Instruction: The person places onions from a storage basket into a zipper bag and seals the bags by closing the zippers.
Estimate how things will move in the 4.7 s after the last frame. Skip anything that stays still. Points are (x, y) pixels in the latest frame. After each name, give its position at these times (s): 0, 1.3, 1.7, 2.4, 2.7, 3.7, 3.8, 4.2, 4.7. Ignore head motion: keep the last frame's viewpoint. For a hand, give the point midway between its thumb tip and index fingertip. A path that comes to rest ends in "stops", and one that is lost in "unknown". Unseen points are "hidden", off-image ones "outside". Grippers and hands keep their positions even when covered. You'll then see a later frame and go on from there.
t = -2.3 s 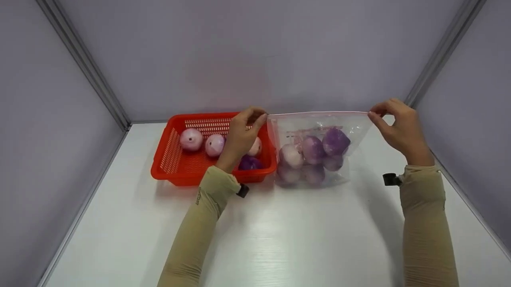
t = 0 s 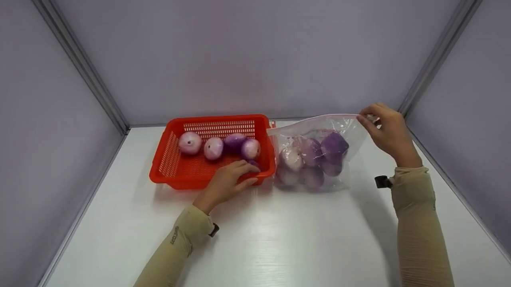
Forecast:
pink-zipper clear bag filled with onions: (315, 153) (341, 129) (355, 122) (366, 129) (368, 134) (373, 143) stops
right hand: (357, 118) (382, 92) (394, 90) (410, 111) (413, 119) (422, 148) (420, 150) (423, 155) (428, 148)

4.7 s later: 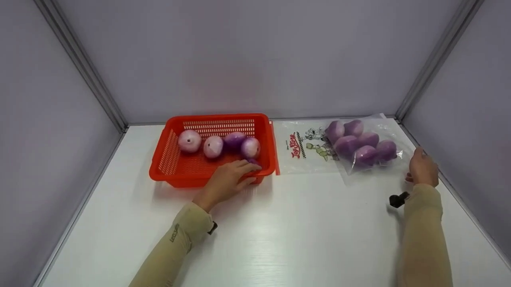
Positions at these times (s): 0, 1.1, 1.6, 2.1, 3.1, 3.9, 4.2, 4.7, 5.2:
left hand: (260, 174) (234, 175) stops
right hand: (420, 150) (294, 145) (279, 169) (280, 168) (278, 162) (278, 165) (280, 164) (282, 162) (283, 161)

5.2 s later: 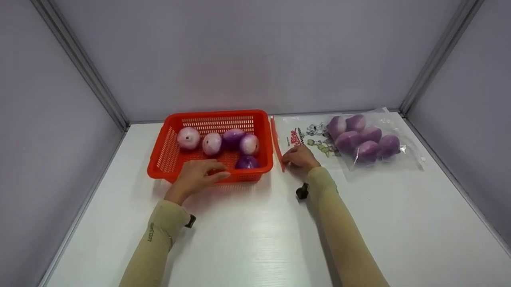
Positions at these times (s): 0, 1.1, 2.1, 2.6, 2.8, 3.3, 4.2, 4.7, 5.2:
red-zipper bag with cartoon print: (307, 141) (304, 139) (305, 125) (303, 126) (303, 128) (297, 138) (288, 144) (292, 137) (300, 134)
left hand: (230, 174) (231, 173) (231, 173) (231, 174) (231, 173) (253, 141) (276, 135) (262, 136) (262, 137)
right hand: (283, 158) (281, 153) (296, 119) (296, 121) (297, 122) (287, 135) (282, 142) (304, 130) (325, 125)

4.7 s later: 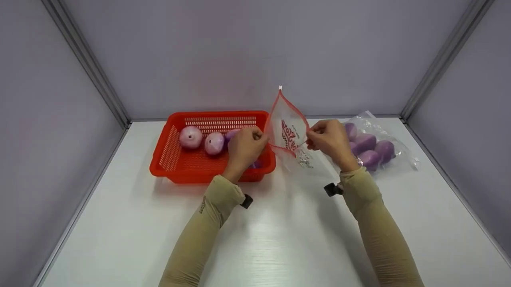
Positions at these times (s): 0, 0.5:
right hand: (307, 133) (328, 128)

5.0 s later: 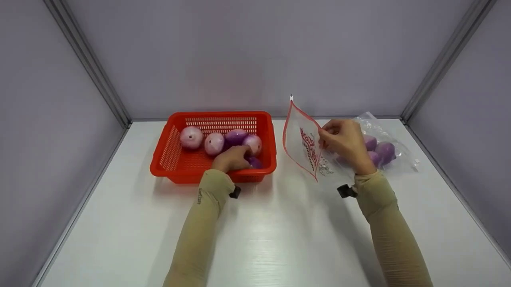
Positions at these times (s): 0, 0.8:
dark purple onion: (252, 163) (252, 149)
left hand: (254, 161) (259, 148)

